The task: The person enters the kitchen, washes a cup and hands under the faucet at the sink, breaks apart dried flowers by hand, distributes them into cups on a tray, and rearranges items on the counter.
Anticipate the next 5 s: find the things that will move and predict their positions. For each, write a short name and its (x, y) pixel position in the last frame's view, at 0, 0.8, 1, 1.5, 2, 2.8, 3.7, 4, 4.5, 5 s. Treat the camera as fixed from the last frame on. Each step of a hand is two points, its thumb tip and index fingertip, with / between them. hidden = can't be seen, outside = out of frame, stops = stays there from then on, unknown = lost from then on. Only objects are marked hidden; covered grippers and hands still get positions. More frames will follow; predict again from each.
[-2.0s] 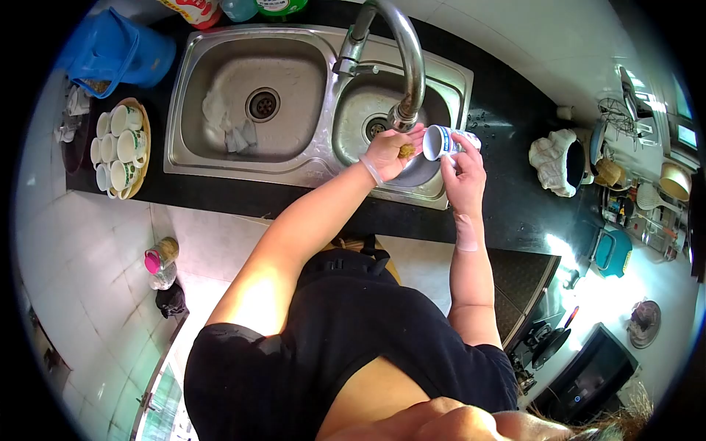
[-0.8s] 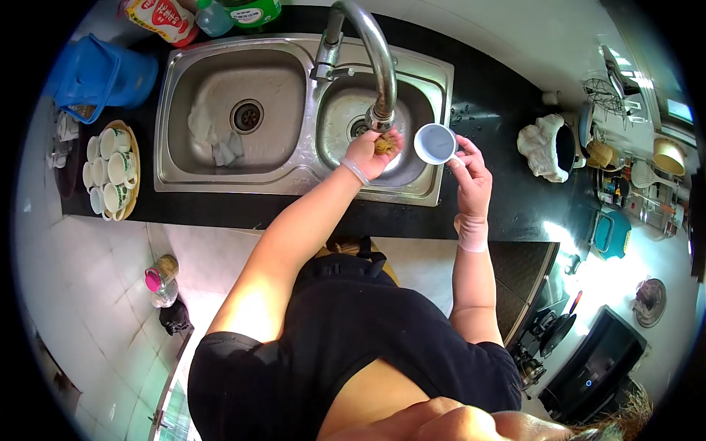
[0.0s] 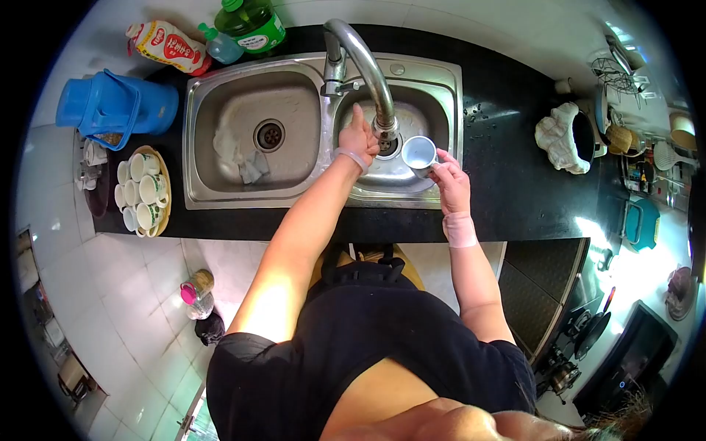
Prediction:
white and blue patterned mug: (419, 154) (411, 138) (400, 111) (404, 119) stops
clump of dried yellow flowers: hidden hidden hidden (333, 137) (327, 179) (329, 182) hidden hidden (326, 179) hidden
left hand: (355, 105)/(363, 129) (348, 74)/(352, 102) (352, 81)/(346, 96) (323, 113)/(336, 137) (320, 156)/(328, 173) (324, 162)/(331, 177) (332, 155)/(337, 170) (326, 163)/(332, 176) (321, 158)/(326, 171) (326, 140)/(332, 155)
right hand: (436, 165)/(433, 170) (425, 146)/(425, 140) (412, 120)/(408, 122) (399, 158)/(400, 159) (382, 147)/(378, 143) (381, 144)/(376, 142) (383, 144)/(384, 137) (381, 143)/(379, 139) (390, 145)/(393, 138) (391, 133)/(389, 131)

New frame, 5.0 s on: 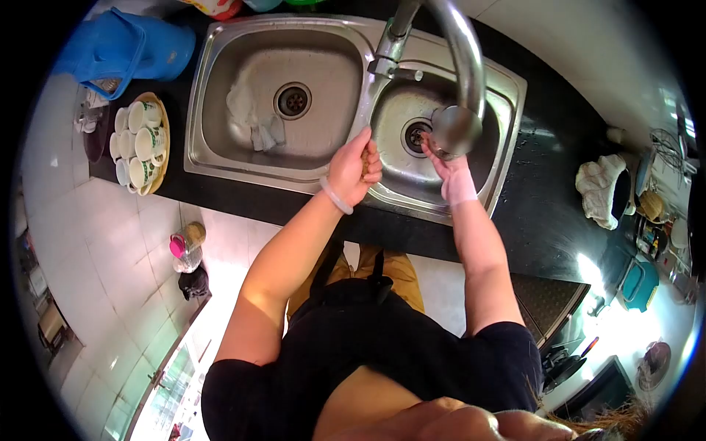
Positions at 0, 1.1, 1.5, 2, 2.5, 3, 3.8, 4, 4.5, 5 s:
clump of dried yellow flowers: hidden (393, 154) (429, 176) (432, 166) (432, 165) (425, 167) (413, 171) hidden hidden hidden
left hand: (366, 130)/(369, 150) (392, 131)/(397, 144) (429, 158)/(436, 158) (434, 146)/(443, 147) (429, 136)/(447, 144) (439, 140)/(438, 142) (416, 156)/(430, 148) (419, 173)/(423, 148) (404, 165)/(410, 142) (392, 131)/(405, 144)
right hand: (435, 133)/(432, 130) (437, 166)/(433, 154) (469, 183)/(472, 173) (449, 180)/(458, 168) (435, 167)/(440, 159) (455, 178)/(458, 169) (435, 161)/(426, 155) (416, 156)/(402, 148) (443, 156)/(405, 136) (448, 165)/(436, 151)

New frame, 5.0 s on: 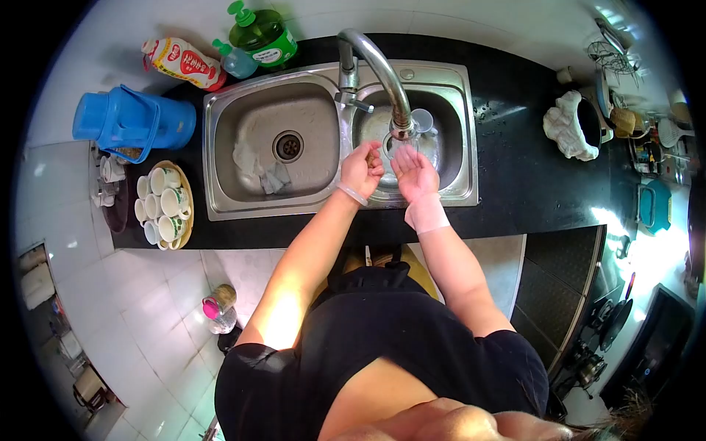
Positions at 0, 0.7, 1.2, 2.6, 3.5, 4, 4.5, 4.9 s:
white and blue patterned mug: (420, 121) (420, 121) (406, 151) (414, 145) (401, 162) (405, 170) (402, 130) (416, 163)
left hand: (366, 139)/(378, 145) (377, 140)/(376, 162) (353, 154)/(350, 174) (367, 132)/(371, 135) (343, 138)/(343, 156) (343, 144)/(342, 164) (330, 154)/(330, 174) unknown
right hand: (419, 152)/(407, 146) (432, 140)/(430, 138) (417, 158)/(419, 160) (418, 164)/(418, 161) (421, 164)/(418, 167) (419, 163)/(418, 173) (402, 107)/(415, 115) (434, 158)/(432, 163)

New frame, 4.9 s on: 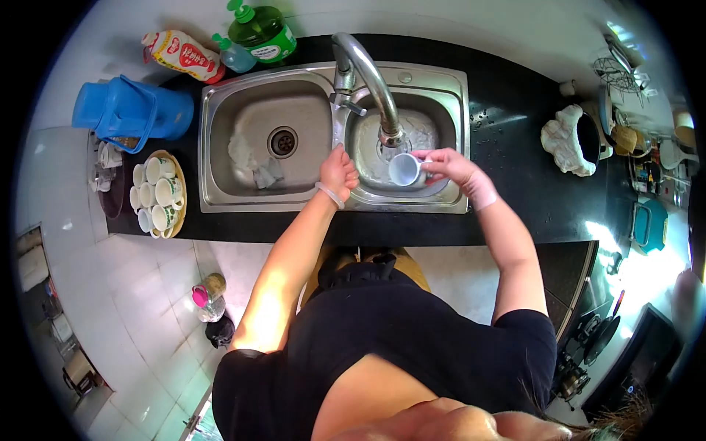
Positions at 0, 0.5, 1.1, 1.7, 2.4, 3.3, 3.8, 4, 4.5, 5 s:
white and blue patterned mug: (405, 170) (389, 175) (391, 188) (509, 137) stops
right hand: (423, 165)/(421, 170) (409, 190)/(404, 187) (419, 199)/(416, 208) (514, 152)/(507, 154) (463, 162)/(471, 143) (478, 208)/(478, 205) (394, 158)/(392, 152) (434, 156)/(441, 144) (448, 174)/(467, 154) (333, 229)/(339, 198)

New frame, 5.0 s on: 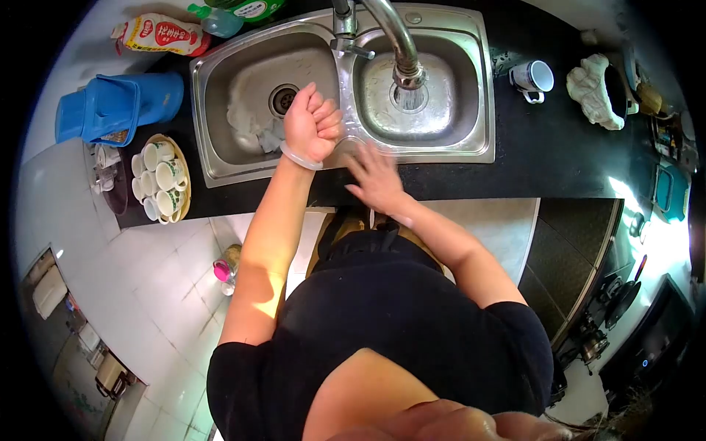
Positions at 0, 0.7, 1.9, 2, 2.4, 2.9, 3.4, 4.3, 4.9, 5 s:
left hand: (313, 85)/(307, 112) (272, 104)/(270, 134) (262, 110)/(260, 138) (265, 112)/(262, 141) (243, 124)/(244, 152) (244, 123)/(247, 153) (162, 198)/(174, 219) (257, 131)/(260, 151) (350, 111)/(359, 109) (346, 100)/(356, 103)
right hand: (350, 188)/(353, 153) (382, 159)/(391, 129) (374, 167)/(374, 154) (334, 193)/(330, 186) (333, 196)/(333, 195) (430, 115)/(431, 100) (258, 190)/(253, 187) (408, 96)/(403, 92) (433, 115)/(426, 114) (444, 102)/(439, 101)

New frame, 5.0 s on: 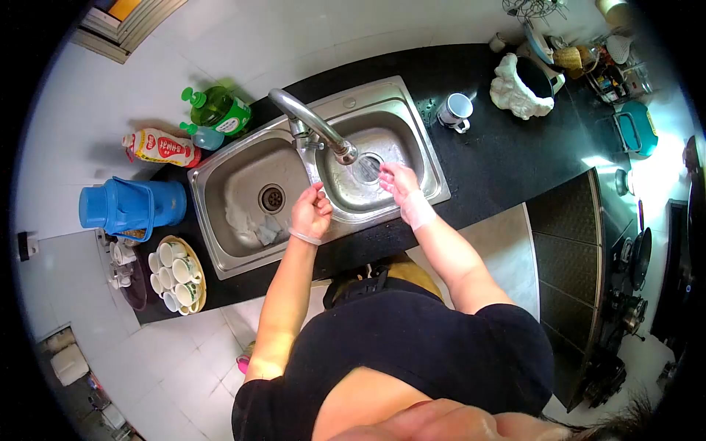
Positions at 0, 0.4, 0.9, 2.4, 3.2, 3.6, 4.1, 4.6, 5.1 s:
white and blue patterned mug: (455, 109) (454, 109) (359, 172) (355, 165) (347, 177) (349, 181) (365, 174) (385, 177) (399, 170)
left hand: (311, 186)/(319, 186) (295, 189)/(303, 204) (289, 197)/(295, 211) (331, 179)/(332, 173) (344, 185)/(343, 184) (347, 191)/(346, 186) (327, 161)/(331, 163) (324, 138)/(323, 143) (326, 160)/(328, 159)
right hand: (387, 164)/(384, 165) (459, 128)/(464, 127) (374, 172)/(367, 171) (368, 173)/(368, 170) (371, 162)/(376, 151) (364, 181)/(363, 176) (381, 171)/(377, 175) (402, 178)/(392, 182) (408, 177)/(398, 178)

